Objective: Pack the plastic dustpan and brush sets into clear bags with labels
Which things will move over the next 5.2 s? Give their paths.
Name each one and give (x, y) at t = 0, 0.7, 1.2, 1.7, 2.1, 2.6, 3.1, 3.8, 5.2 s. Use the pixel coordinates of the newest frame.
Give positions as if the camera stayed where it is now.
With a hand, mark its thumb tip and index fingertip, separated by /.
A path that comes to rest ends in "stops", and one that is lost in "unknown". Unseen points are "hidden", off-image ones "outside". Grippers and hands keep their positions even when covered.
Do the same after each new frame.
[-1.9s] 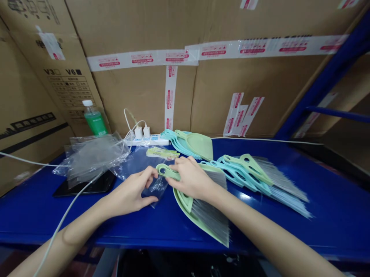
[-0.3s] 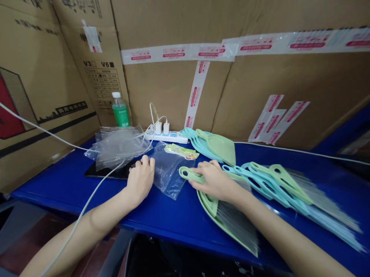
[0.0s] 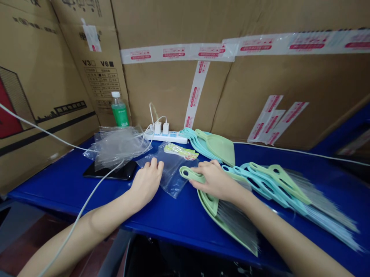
green plastic dustpan: (223, 209) (221, 206) (222, 202) (230, 204) (246, 205) (280, 187) (276, 162) (270, 161) (263, 165)
green hand brush: (222, 200) (223, 199) (224, 198) (234, 200) (254, 199) (297, 183) (288, 157) (279, 155) (272, 159)
clear plastic bag: (166, 169) (166, 167) (162, 160) stops
left hand: (150, 172)/(158, 168) (159, 174)/(162, 176) (183, 181)/(189, 173) (187, 182)/(194, 172) (198, 180)/(205, 168) (227, 166)/(230, 157) (239, 149)/(243, 143) (236, 146)/(240, 142) (236, 147)/(237, 143)
right hand: (189, 179)/(188, 174) (187, 181)/(184, 171) (194, 190)/(199, 184) (203, 193)/(207, 189) (218, 196)/(225, 192) (255, 182)/(256, 173) (261, 158)/(249, 147) (252, 154)/(235, 141) (242, 157)/(226, 141)

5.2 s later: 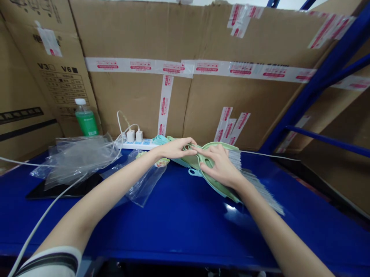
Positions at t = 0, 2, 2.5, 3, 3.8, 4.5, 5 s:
green plastic dustpan: (219, 168) (197, 155) stops
green hand brush: (219, 163) (232, 175) stops
clear plastic bag: (140, 178) (140, 178) (134, 179) (93, 151) (86, 157) stops
left hand: (195, 154)/(197, 150) (160, 142)/(162, 140) (139, 179)/(145, 175) (75, 150)/(85, 150) (43, 197)/(32, 206) (50, 198)/(19, 207) (52, 193)/(22, 207)

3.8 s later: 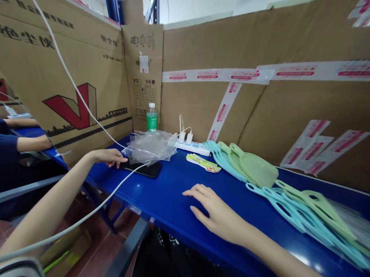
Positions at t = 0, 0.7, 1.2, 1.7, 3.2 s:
left hand: (129, 165)/(122, 168) (134, 167)/(119, 167) (135, 164)/(119, 167) (123, 168)/(119, 176) (215, 201)/(201, 199)
right hand: (193, 206)/(182, 198) (190, 210)/(180, 200) (189, 212)/(180, 200) (191, 213)/(181, 197) (238, 192)/(223, 187)

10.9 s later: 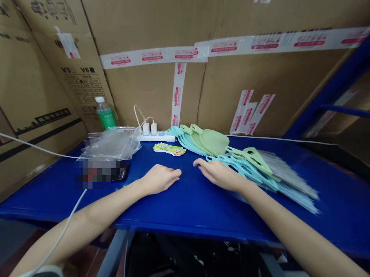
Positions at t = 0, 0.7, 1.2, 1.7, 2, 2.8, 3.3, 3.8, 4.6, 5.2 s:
green plastic dustpan: (213, 141) (213, 141) (211, 140) (196, 145) (185, 179) (190, 184) (195, 189) (196, 190) (188, 191) (187, 191)
green hand brush: (258, 160) (258, 160) (258, 157) (250, 145) (214, 157) (186, 182) (191, 188) (192, 188) (182, 187) (182, 187)
left hand: (177, 178)/(172, 181) (199, 153)/(207, 149) (208, 146)/(207, 150) (197, 159)/(195, 163) (188, 201)/(184, 205) (164, 166)/(162, 175) (172, 169)/(170, 176) (172, 171)/(171, 177) (165, 173)/(162, 178) (164, 174)/(162, 179)
right hand: (201, 168)/(193, 168) (232, 148)/(224, 144) (240, 152)/(237, 152) (233, 144)/(224, 142) (196, 160)/(192, 158) (171, 182)/(164, 167) (177, 193)/(169, 169) unknown

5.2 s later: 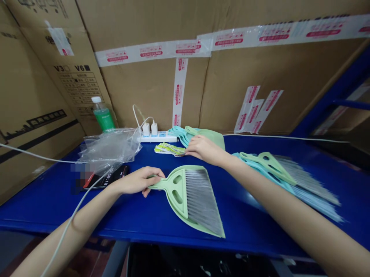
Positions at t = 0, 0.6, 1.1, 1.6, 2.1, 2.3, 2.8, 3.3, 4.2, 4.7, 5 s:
green plastic dustpan: (193, 196) (193, 195) (193, 196) (195, 196) (204, 200) (203, 199) (204, 198) (206, 194) (216, 198) (214, 201) (209, 195)
green hand brush: (187, 192) (188, 192) (188, 193) (189, 193) (198, 196) (197, 196) (199, 194) (201, 191) (210, 192) (208, 194) (203, 188)
clear plastic bag: (112, 146) (112, 146) (112, 146) (112, 146) (112, 146) (112, 146) (114, 150) (133, 158) (159, 175) (160, 171) (158, 171)
colorful paper label: (172, 149) (204, 188) (204, 195) (206, 196) (215, 200) (214, 199) (217, 199) (219, 196) (229, 198) (227, 201) (221, 196)
left hand: (166, 179)/(164, 184) (169, 179)/(166, 185) (168, 180)/(166, 186) (170, 179)/(168, 186) (172, 178)/(174, 184) (151, 159)/(154, 160) (131, 162)/(138, 154) (153, 173)/(157, 178) (170, 196)/(174, 199) (171, 192)/(172, 194) (174, 195)/(178, 195)
right hand: (183, 153)/(183, 158) (200, 202)/(192, 199) (202, 218)/(189, 174) (200, 175)/(190, 163) (202, 164)/(195, 170) (203, 164)/(197, 171) (208, 165)/(198, 169) (216, 166)/(202, 168) (221, 163)/(214, 170) (220, 165)/(212, 173) (223, 165)/(212, 169)

